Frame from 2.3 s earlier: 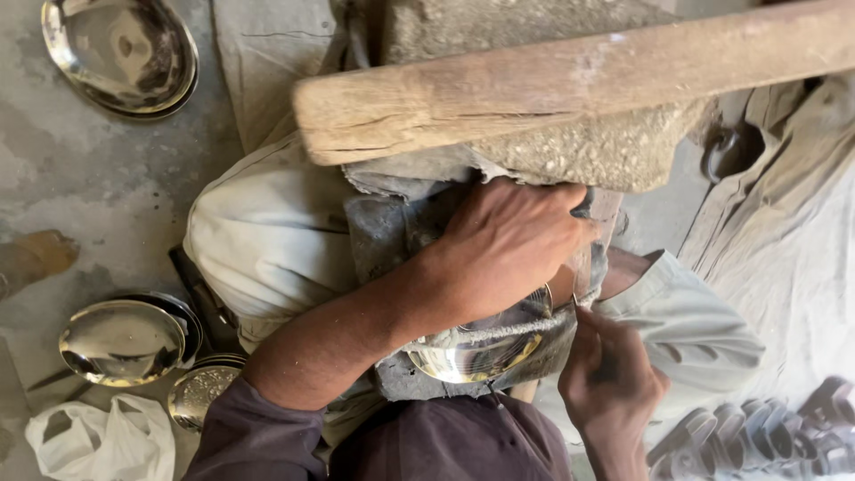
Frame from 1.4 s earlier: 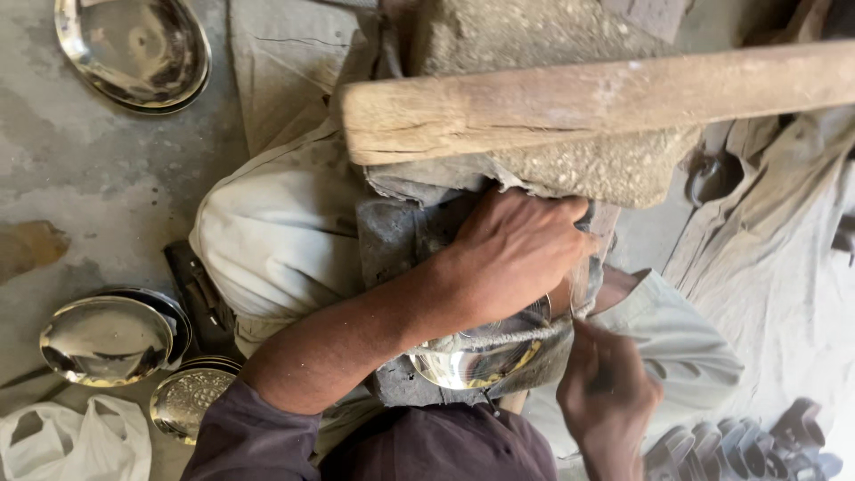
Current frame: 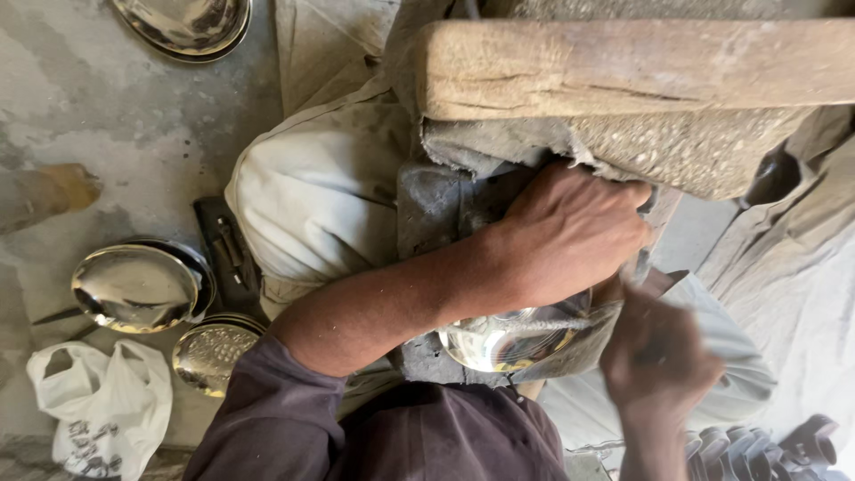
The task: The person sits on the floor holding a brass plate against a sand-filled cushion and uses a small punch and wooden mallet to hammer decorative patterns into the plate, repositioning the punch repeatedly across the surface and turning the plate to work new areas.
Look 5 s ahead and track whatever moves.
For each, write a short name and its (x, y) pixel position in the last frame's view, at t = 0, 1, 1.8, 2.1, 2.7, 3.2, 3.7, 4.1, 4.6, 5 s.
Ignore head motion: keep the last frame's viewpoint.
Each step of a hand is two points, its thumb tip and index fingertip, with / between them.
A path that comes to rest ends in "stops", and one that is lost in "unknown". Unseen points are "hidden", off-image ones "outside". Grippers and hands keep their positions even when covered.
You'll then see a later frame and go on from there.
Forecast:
small steel-tipped punch: (628, 286) (618, 298) (607, 309) (609, 304) (616, 281) (614, 293) (605, 324) (606, 330) (612, 288) (601, 315)
left hand: (611, 239)/(585, 235) (623, 235)/(638, 215) (604, 236)/(620, 221) (609, 237)/(621, 220) (616, 237)/(596, 227) (612, 232)/(575, 240) (604, 251)/(630, 215) (596, 245)/(618, 229) (608, 244)/(601, 238) (597, 225)/(625, 221)
right hand: (635, 295)/(638, 282) (623, 323)/(620, 309) (618, 316)/(617, 314) (622, 319)/(618, 314) (620, 311)/(621, 305) (622, 305)/(622, 296) (608, 345)/(619, 321) (605, 353)/(619, 330) (619, 306)/(624, 295) (615, 310)/(618, 301)

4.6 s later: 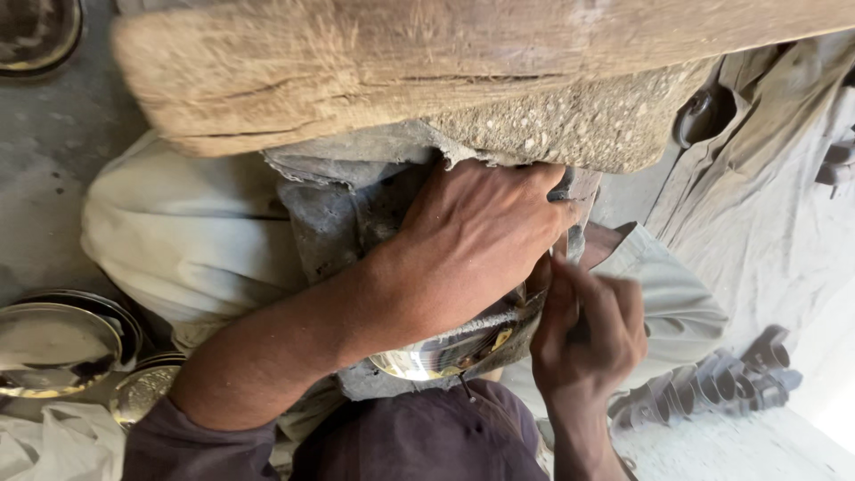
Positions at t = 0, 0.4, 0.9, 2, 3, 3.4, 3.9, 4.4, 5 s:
small steel-tipped punch: (553, 261) (545, 290) (556, 242) (591, 248) (524, 262) (509, 260) (522, 277) (520, 272) hidden
reddish sharpening stone: (540, 273) (540, 266) (541, 258) (541, 237) (541, 237) (535, 233) outside hidden hidden
ragged grey cloth: (361, 180) (361, 180) (361, 180) (361, 180) (361, 180) (361, 180) (361, 180) (361, 180) (484, 369)
knotted white rope: (461, 329) (461, 329) (461, 329) (405, 329) (424, 409) stops
left hand: (540, 217)/(535, 210) (528, 197)/(559, 186) (538, 199)/(530, 195) (372, 316)/(360, 274) unknown
right hand: (562, 279)/(566, 267) (559, 282)/(560, 273) (563, 278)/(561, 267) (574, 271)/(577, 256) (512, 274)/(518, 248) (504, 277)/(516, 249) (511, 286)/(523, 260) (513, 284)/(523, 256) (525, 303)/(526, 270)

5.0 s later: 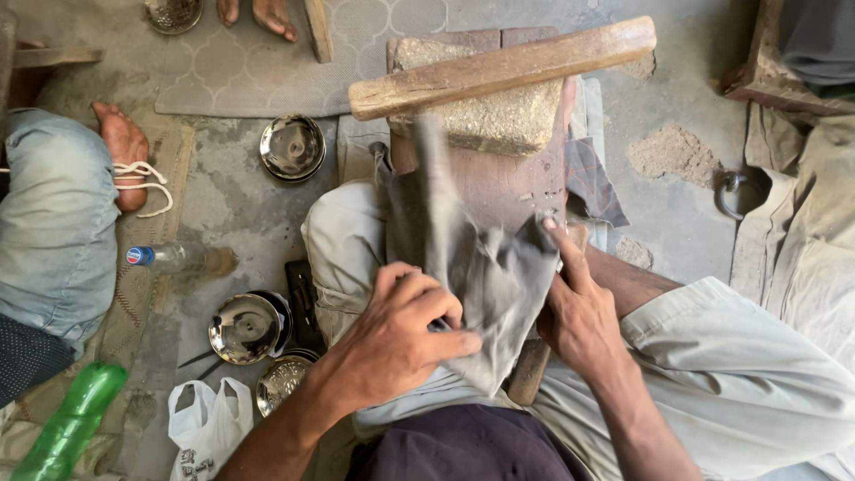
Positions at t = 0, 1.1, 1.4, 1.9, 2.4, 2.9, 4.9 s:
long light wooden bar: (502, 68) (503, 88) (503, 199) (489, 241) (574, 235) stops
ragged grey cloth: (474, 274) (463, 283) (463, 283) (451, 299) (446, 223) (448, 217) (495, 177)
left hand: (462, 333)/(483, 340) (478, 163)/(519, 48) (489, 218)/(512, 187) (413, 296)/(372, 284) (440, 312)/(450, 249) (424, 205)/(427, 194) (548, 101)/(523, 91)
right hand: (543, 300)/(529, 258) (545, 322)/(538, 277) (543, 324)/(538, 281) (550, 323)/(543, 276) (531, 296)/(543, 277) (524, 293)/(538, 274) (511, 278)/(525, 253)

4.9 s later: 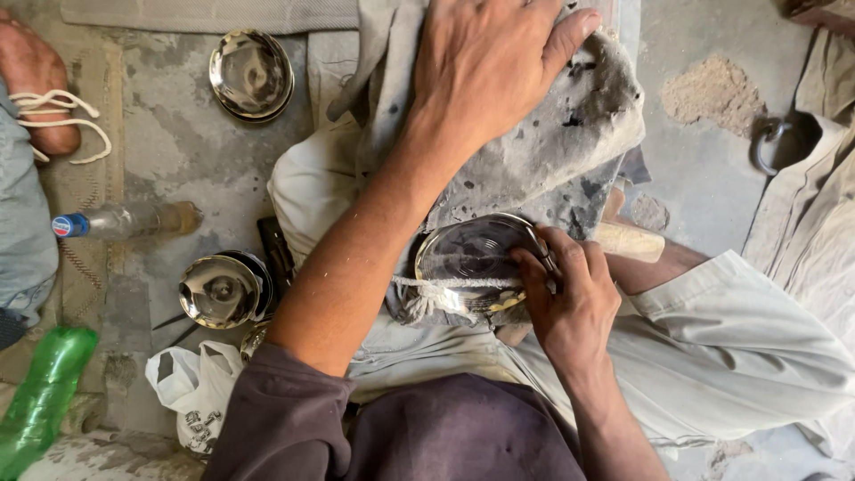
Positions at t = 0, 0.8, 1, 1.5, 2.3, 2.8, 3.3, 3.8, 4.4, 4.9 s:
small steel-tipped punch: (542, 249) (561, 255) (565, 257) (509, 201) (646, 307) (364, 368) (393, 295) (447, 269) (485, 255) (516, 244)
ragged grey cloth: (514, 134) (493, 156) stops
knotted white rope: (434, 286) (450, 286) (449, 282) (395, 212) (404, 230) stops
dark wooden mallet stick: (514, 331) (514, 331) (514, 331) hidden hidden hidden (690, 309) (715, 283) (523, 275) (621, 277)
left hand: (601, 28)/(559, 7) (445, 293)/(427, 259) (432, 306)/(430, 277) (353, 229)/(338, 199) (453, 310)/(438, 272) (405, 353)/(397, 333) (424, 309)/(399, 280) (482, 273)/(453, 261) (479, 277)/(457, 269) (512, 267)/(513, 238)
right hand: (522, 254)/(543, 228) (572, 292)/(586, 275) (564, 269)/(575, 252) (495, 217)/(514, 199) (624, 320)/(605, 323) (551, 291)/(563, 270) (641, 307)/(671, 293) (680, 306)/(703, 277) (623, 259)/(586, 211) (661, 299)/(671, 260)

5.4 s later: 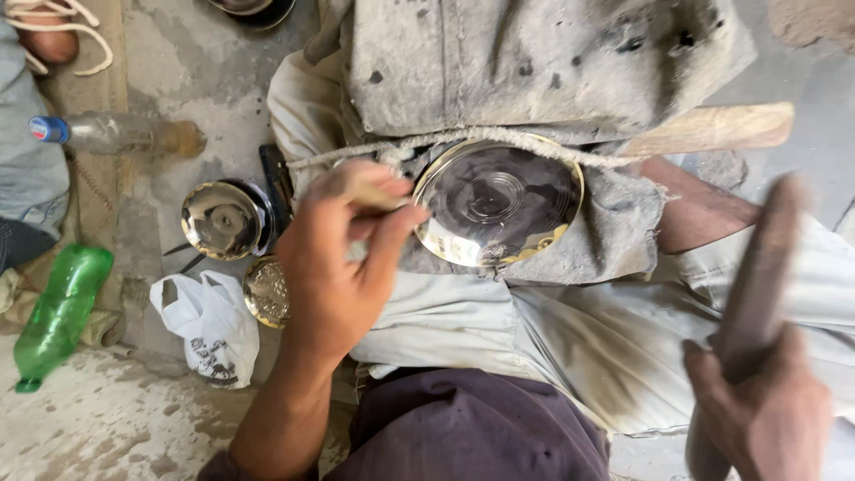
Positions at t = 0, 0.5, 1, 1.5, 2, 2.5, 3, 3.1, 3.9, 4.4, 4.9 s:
small steel-tipped punch: (377, 198) (240, 252) (228, 238) (319, 247) (456, 208) (462, 221) hidden hidden hidden (509, 446) (448, 409)
dark wooden mallet stick: (751, 314) (469, 289) stops
metal dividers: hidden hidden hidden hidden (543, 255) (528, 243) (521, 246) (518, 245) (510, 266) (592, 423) (522, 382)
left hand: (422, 211)/(396, 179) (290, 248)/(242, 230) (281, 235)/(229, 213) (347, 245)/(340, 222) (499, 226)/(442, 169) (495, 221)/(445, 177) (486, 248)/(513, 223) (490, 243)/(514, 221) (493, 248)/(505, 242) (511, 429)/(506, 412) (474, 402)/(443, 406)
right hand: (683, 350)/(742, 335) (826, 401)/(839, 397) (662, 390)/(673, 383) (727, 387)/(760, 375) (551, 285)/(571, 249) (529, 273)/(544, 240) (540, 288)/(541, 253) (535, 285)/(539, 252) (536, 308)/(525, 260) (610, 459)/(587, 413) (526, 403)/(519, 370)

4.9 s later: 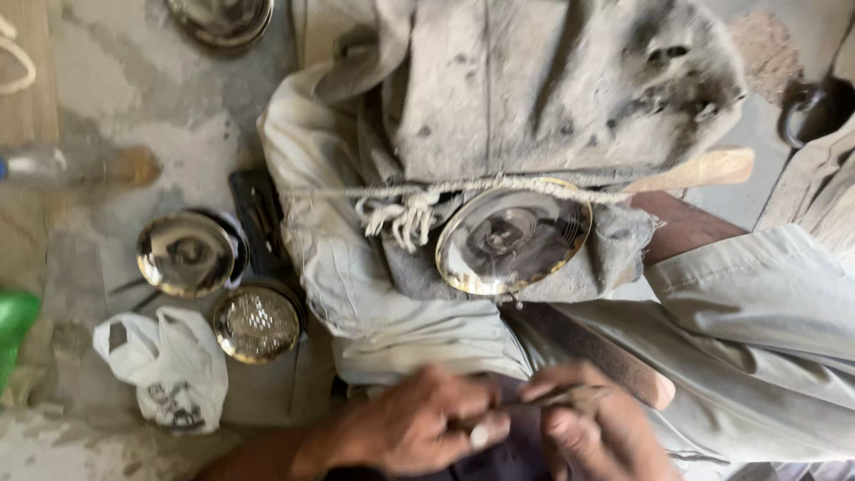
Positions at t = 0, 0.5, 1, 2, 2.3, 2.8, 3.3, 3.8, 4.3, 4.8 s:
small steel-tipped punch: (473, 432) (515, 353) (463, 252) (452, 232) (456, 213) (461, 212) (463, 210) (465, 209) (466, 210) (430, 252)
metal dividers: (541, 398) (633, 299) (617, 247) (647, 257) (587, 246) (557, 248) (545, 249) (528, 244) (523, 242) (547, 278)
left hand: (499, 423)/(466, 429) (554, 322)/(532, 289) (506, 277)/(452, 227) (514, 276)/(433, 210) (526, 250)/(437, 189) (523, 241)/(441, 192) (525, 242)/(442, 192) (521, 241)/(442, 194) (523, 241)/(444, 193) (477, 270)/(413, 220)
right hand: (553, 419)/(534, 386) (746, 314)/(617, 332) (774, 234)/(698, 287) (792, 349)/(667, 340) (769, 309)/(649, 300) (631, 393)/(635, 317) (723, 330)/(632, 339) (660, 317)/(617, 328) (644, 316)/(608, 325) (576, 318)/(579, 300)

